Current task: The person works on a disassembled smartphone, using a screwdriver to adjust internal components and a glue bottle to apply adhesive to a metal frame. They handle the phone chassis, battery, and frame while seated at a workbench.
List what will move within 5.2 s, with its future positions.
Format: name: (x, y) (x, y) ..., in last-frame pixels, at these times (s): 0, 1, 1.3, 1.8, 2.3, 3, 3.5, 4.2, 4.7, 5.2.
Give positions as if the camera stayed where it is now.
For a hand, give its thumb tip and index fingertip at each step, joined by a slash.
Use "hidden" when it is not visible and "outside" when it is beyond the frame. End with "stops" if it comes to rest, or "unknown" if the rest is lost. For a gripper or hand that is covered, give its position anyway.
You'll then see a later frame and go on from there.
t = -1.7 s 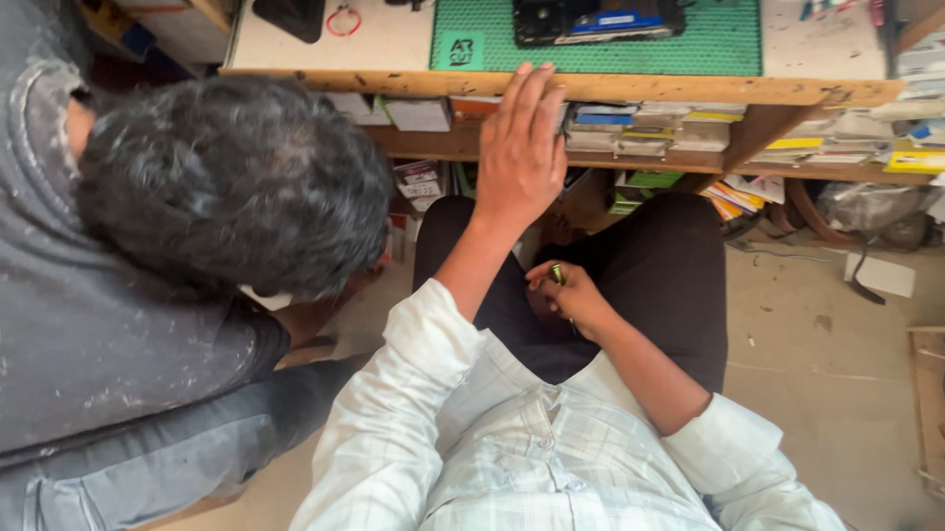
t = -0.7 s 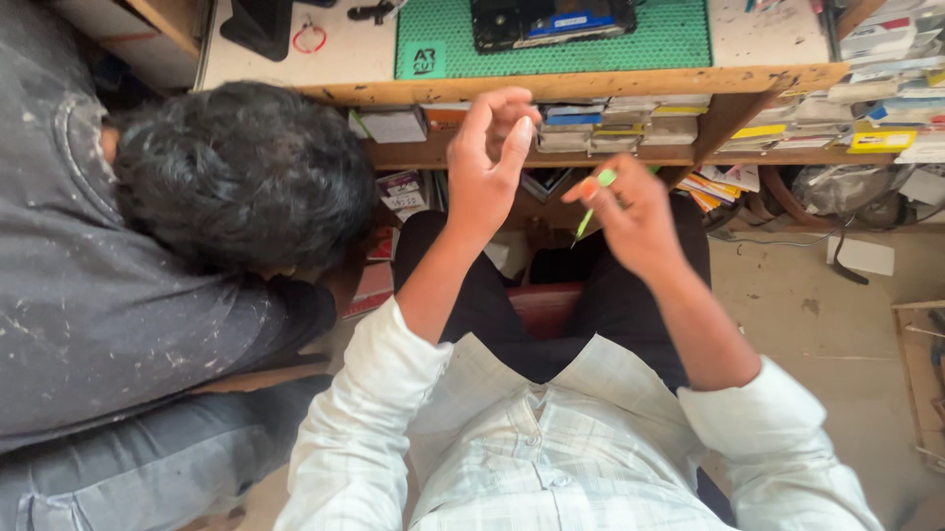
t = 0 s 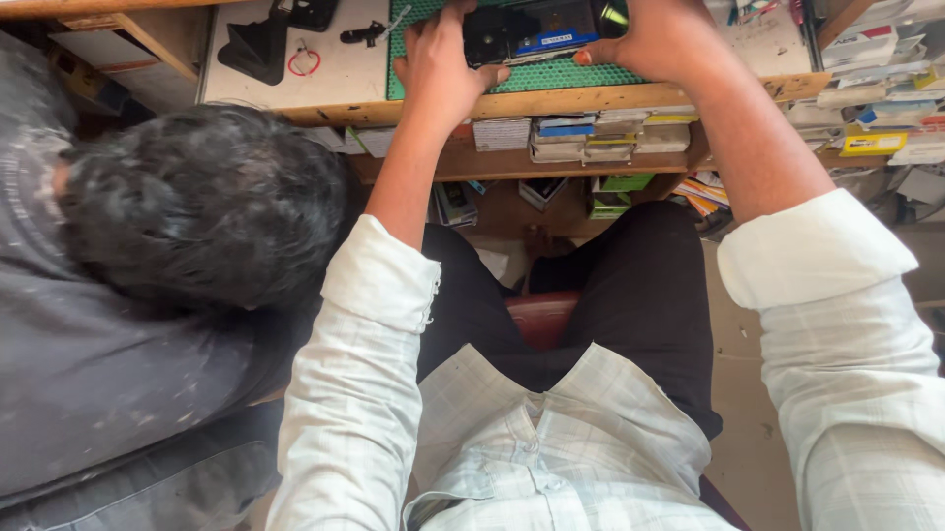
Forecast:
green screwdriver: (613, 16) (628, 20) (628, 60) (634, 177) (635, 232) (626, 180) (660, 150) (642, 120) (631, 131) (655, 134)
open phone chassis with battery: (540, 30) (543, 51) (547, 85) (544, 190) (543, 238) (535, 203) (530, 207) stops
sliding wooden work tray with green mat: (509, 52) (496, 59) (496, 79) (498, 140) (501, 167) stops
left hand: (507, 75)/outside (502, 93)/(473, 28) (505, 132)/(477, 65) (500, 241)/(472, 170) (500, 290)/(470, 213) (487, 250)/(432, 161) (485, 255)/(456, 178) (467, 297)/(468, 229) (452, 262)/(472, 228) (500, 262)/(489, 180)
right hand: (572, 65)/outside (583, 90)/outside (584, 130)/(616, 28) (600, 237)/(625, 131) (604, 283)/(623, 184) (582, 251)/(607, 154) (626, 171)/(625, 151) (652, 114)/(658, 109) (640, 137)/(641, 129) (652, 107)/(666, 128)

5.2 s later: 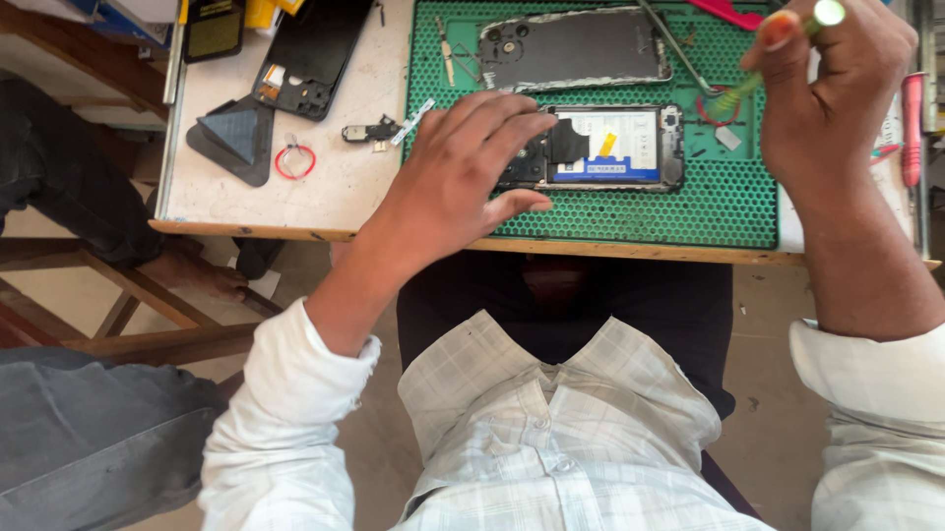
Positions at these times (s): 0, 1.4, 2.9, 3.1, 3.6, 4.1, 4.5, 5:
green screwdriver: (760, 71) (777, 104) (744, 40) (691, 111) (721, 147) (848, 77) (749, 109) (710, 180)
open phone chassis with battery: (588, 148) (531, 43) (567, 178) stops
thin metal phone frame: (676, 37) (676, 37) outside (605, 22) (619, 84) (580, 207) (548, 206) (568, 209)
left hand: (548, 217)/(549, 114) (539, 130)/(527, 14) (553, 42)/outside (555, 84)/outside (571, 43)/outside (575, 117)/(591, 108) (575, 138)/(594, 113) (586, 133)/(590, 113)
right hand: (773, 31)/(771, 66) (816, 22)/(781, 62) (680, 92)/(697, 64) (660, 149)/(665, 117) (685, 189)/(683, 154) (796, 86)/(750, 115) (735, 123)/(724, 83) (668, 171)/(665, 142)

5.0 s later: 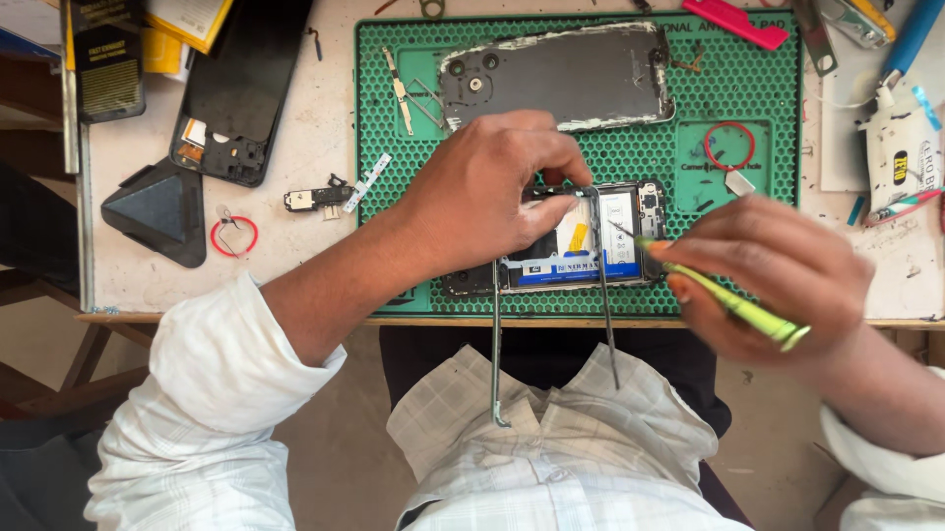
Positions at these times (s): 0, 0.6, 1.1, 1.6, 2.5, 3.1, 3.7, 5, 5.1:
green screwdriver: (716, 288) (670, 307) (654, 306) (642, 318) (633, 328) (652, 328) (661, 338) (661, 329) (651, 329)
left hand: (568, 205)/(572, 182) (573, 212)/(575, 183) (582, 213)/(582, 181) (582, 221)/(583, 193) (579, 215)/(576, 190) (578, 215)/(578, 190) (574, 219)/(574, 193) stops
right hand: (665, 265)/(662, 238) (641, 286)/(638, 256) (628, 291)/(632, 264) (622, 298)/(631, 279) (611, 294)/(625, 287) (622, 296)/(636, 294) (624, 300)/(636, 296) (629, 294)/(635, 286) (624, 293)/(633, 289)

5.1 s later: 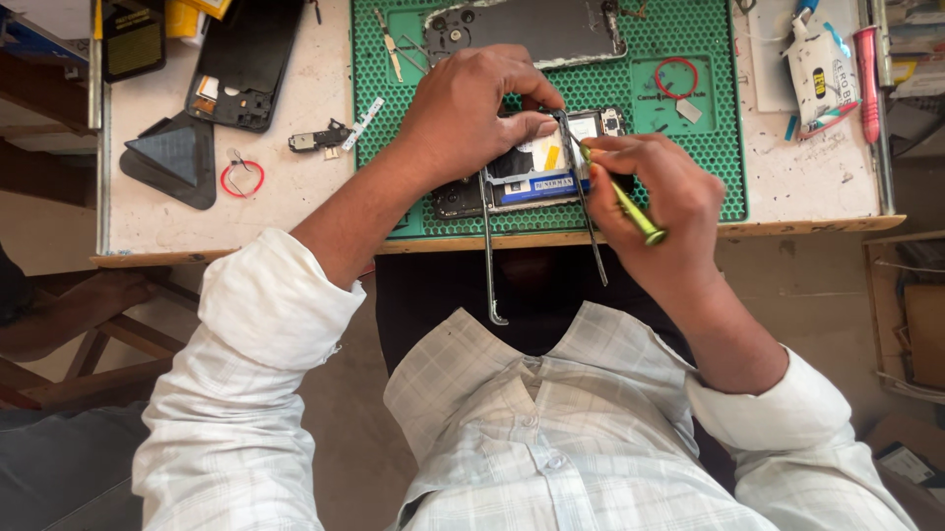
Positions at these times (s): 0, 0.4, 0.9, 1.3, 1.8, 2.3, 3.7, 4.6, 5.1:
green screwdriver: (622, 199) (621, 186) (629, 191) (614, 184) (600, 192) (802, 169) (567, 121) (584, 102) (557, 136)
thin metal phone frame: (536, 211) (534, 211) (531, 213) (531, 213) (535, 212) (511, 213) (516, 213) stops
left hand: (554, 131)/(550, 110) (551, 128)/(548, 111) (551, 130)/(548, 114) (551, 132)/(548, 115) (552, 132)/(550, 114) (553, 142)/(542, 116) stops
right hand: (596, 171)/(602, 161) (594, 165)/(602, 154) (596, 168)/(599, 158) (597, 169)/(604, 158) (586, 174)/(598, 164) (661, 117)/(649, 108) (595, 140)/(592, 124) (573, 128)/(600, 118) (593, 136)/(599, 126)

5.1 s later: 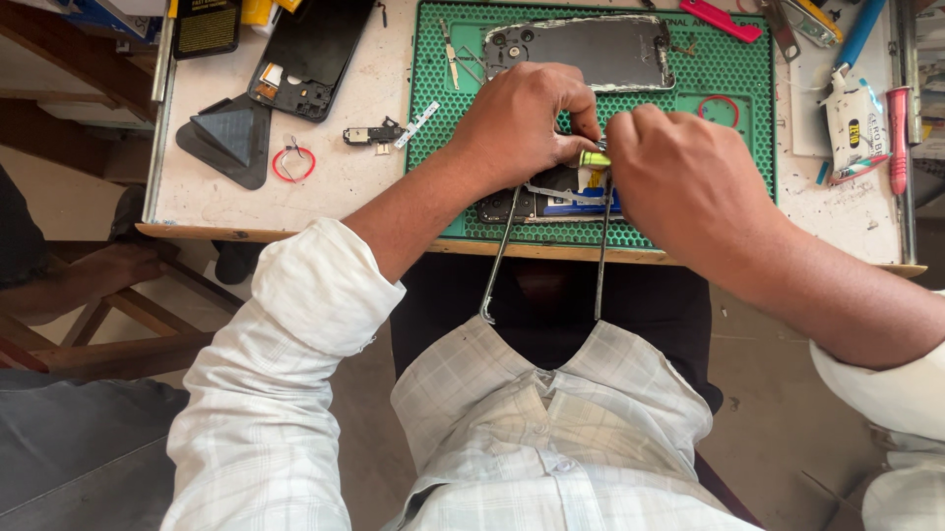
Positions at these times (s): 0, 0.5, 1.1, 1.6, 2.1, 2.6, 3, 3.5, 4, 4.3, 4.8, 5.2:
green screwdriver: (600, 159) (617, 168) (661, 126) (712, 109) (751, 144) (703, 173) (656, 182) (647, 171) (634, 142) (652, 134) (682, 9) hidden
open phone chassis with battery: (571, 183) (571, 183) (571, 183) (571, 183) (571, 183) (571, 183) (584, 180) (578, 180) (577, 169) (587, 150) (613, 28) (715, 7)
thin metal phone frame: (557, 230) (556, 229) (553, 229) (549, 230) (547, 230) (542, 229) (511, 174) (392, 139) (380, 153) (397, 154) (514, 177) (513, 173)
left hand: (592, 154)/(581, 137) (599, 166)/(581, 139) (600, 170)/(580, 145) (602, 171)/(584, 142) (592, 172)/(593, 117) (622, 250)/(585, 106) (566, 221)/(576, 85) (441, 204)/(503, 68) (422, 207)/(464, 73) (434, 213)/(470, 73) (559, 224)/(599, 132) (543, 238)/(577, 121)
right hand: (634, 163)/(642, 154) (618, 178)/(638, 149) (640, 140)/(649, 142) (688, 111)/(721, 131) (724, 153)/(736, 138) (655, 220)/(672, 138) (619, 238)/(632, 138) (613, 232)/(619, 128) (618, 239)/(637, 118) (628, 210)/(657, 91) (656, 95)/outside (712, 53)/(766, 35)

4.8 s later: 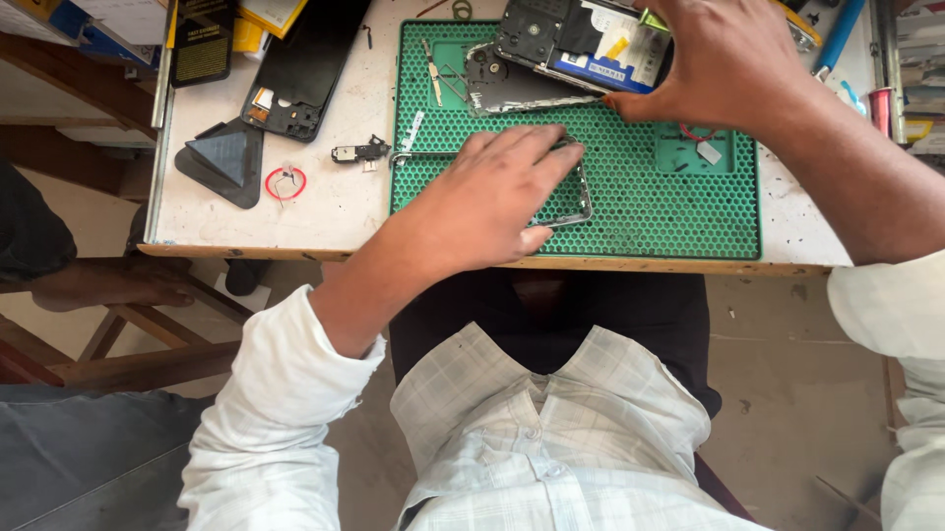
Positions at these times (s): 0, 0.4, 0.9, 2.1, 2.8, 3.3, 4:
green screwdriver: (654, 21) hidden hidden hidden (779, 83) (695, 241) (652, 241)
open phone chassis with battery: (588, 41) (688, 17) (690, 28) hidden (547, 59) stops
thin metal phone frame: (495, 189) (491, 186) (487, 192) (523, 189) (509, 191) stops
left hand: (541, 233)/(574, 143) (525, 247)/(549, 134) (429, 254)/(426, 144) (580, 275)/(582, 155) (580, 246)/(585, 160) (572, 248)/(587, 182) (569, 247)/(591, 186)
right hand: (634, 104)/(659, 4) (689, 60)/(743, 41) (722, 73)/(773, 49) unknown

